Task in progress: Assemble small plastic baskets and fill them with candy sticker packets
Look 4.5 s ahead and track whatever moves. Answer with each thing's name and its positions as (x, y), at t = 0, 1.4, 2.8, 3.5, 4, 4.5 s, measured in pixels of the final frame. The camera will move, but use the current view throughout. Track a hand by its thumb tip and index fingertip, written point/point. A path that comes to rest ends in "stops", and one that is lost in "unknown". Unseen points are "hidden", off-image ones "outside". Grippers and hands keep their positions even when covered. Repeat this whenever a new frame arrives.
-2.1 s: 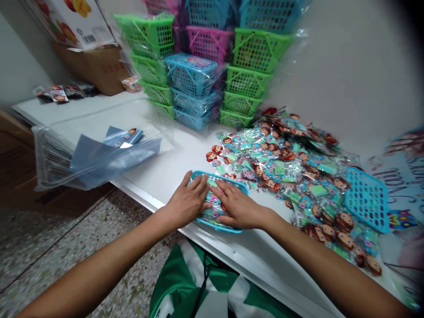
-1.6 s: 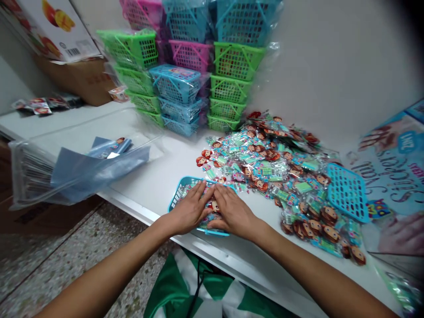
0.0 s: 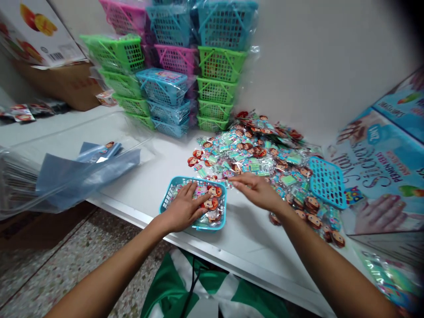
blue plastic basket: (194, 203) (192, 202) hidden (192, 212) (194, 217) (196, 218)
blue perforated basket lid: (327, 182) hidden (192, 201) (192, 202) (194, 205) (194, 207)
right hand: (233, 185)/(226, 181) (340, 179)/(342, 178) (218, 186)/(212, 181) (208, 191)/(209, 177) (207, 193)/(208, 180) (205, 193)/(207, 180)

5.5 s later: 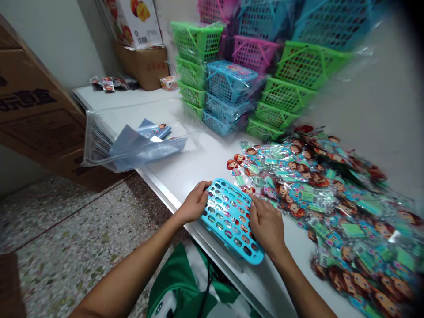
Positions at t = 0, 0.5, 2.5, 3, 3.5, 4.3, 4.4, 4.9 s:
blue plastic basket: (229, 229) (231, 225) (258, 205) (266, 216) (263, 220) (266, 245) (266, 244) (264, 262)
blue perforated basket lid: (232, 220) (233, 220) (257, 208) (265, 218) (262, 222) (266, 242) (266, 241) (266, 256)
left hand: (210, 192)/(214, 185) (219, 183)/(222, 176) (239, 200)/(247, 199) (240, 198)/(246, 203) (241, 198)/(244, 203) (240, 202)/(241, 199) (238, 209)/(239, 201) (231, 245)/(241, 223)

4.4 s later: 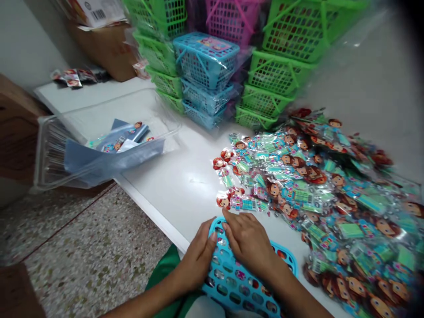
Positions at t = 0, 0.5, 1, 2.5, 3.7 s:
blue plastic basket: (246, 272) (244, 294) (245, 292) (251, 293) (257, 291)
blue perforated basket lid: (246, 269) (246, 287) (247, 285) (254, 283) (260, 283)
left hand: (216, 230)/(220, 215) (205, 279)/(218, 250) (206, 303)/(214, 284) outside/(270, 257) (249, 308)/(261, 249)
right hand: (226, 226)/(220, 211) (223, 228)/(221, 218) (222, 229)/(220, 215) outside/(286, 284) (307, 267)/(289, 262)

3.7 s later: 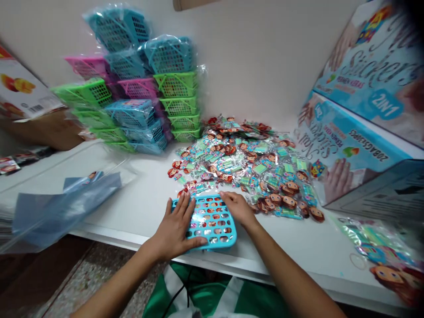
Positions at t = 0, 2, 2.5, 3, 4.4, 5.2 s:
blue plastic basket: (204, 227) hidden hidden hidden (176, 235) (176, 235)
blue perforated basket lid: (204, 221) hidden hidden hidden (182, 227) (182, 227)
clear plastic bag: hidden (39, 201) (31, 199) outside (126, 231) (117, 241)
left hand: (202, 241)/(197, 200) (22, 200)/(15, 210) (16, 176)/(6, 182) outside (124, 215)/(129, 219) (111, 218)/(121, 214)

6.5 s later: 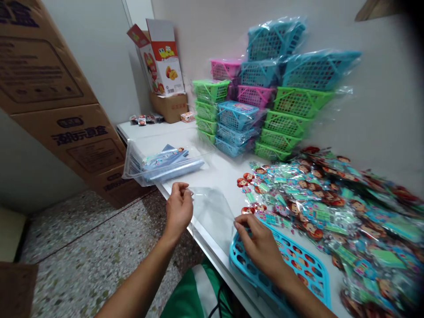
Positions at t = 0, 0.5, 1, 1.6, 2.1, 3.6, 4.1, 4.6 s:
blue plastic basket: (277, 274) (282, 282) (270, 274) (267, 282) (271, 291) (270, 281) (257, 292) (234, 293)
blue perforated basket lid: (281, 268) (285, 274) (272, 262) (271, 280) (272, 282) (272, 277) (259, 289) (235, 290)
clear plastic bag: (212, 216) (222, 216) (218, 211) (219, 213) (227, 213) (227, 214) (223, 220) (221, 230)
left hand: (190, 190)/(189, 188) (212, 196)/(210, 192) (231, 204)/(229, 205) (241, 218)/(237, 220) (249, 228)/(245, 230) (229, 259)/(222, 241) (228, 248)/(236, 248) (216, 263)/(225, 264)
right hand: (238, 224)/(236, 225) (281, 249)/(287, 254) (293, 264)/(266, 249) (298, 286)/(276, 235) (282, 273)/(271, 234) (282, 250)/(267, 235) (280, 271)/(261, 249) (263, 280)/(252, 267)

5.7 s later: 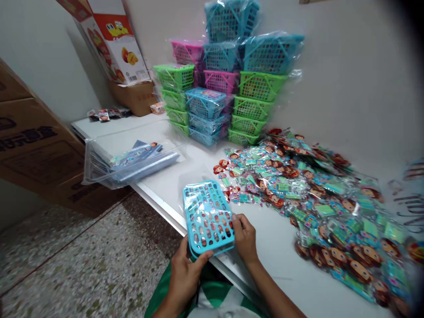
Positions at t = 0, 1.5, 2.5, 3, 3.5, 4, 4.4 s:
blue plastic basket: (209, 222) (204, 196) stops
blue perforated basket lid: (208, 216) (205, 190) (204, 193) (204, 193) (204, 193) (205, 188) (204, 187)
clear plastic bag: (205, 208) (205, 192) stops
pink cartoon label card: hidden hidden hidden hidden (187, 115) (261, 224) (238, 242)
right hand: (233, 219)/(231, 225) (230, 204)/(227, 195) unknown

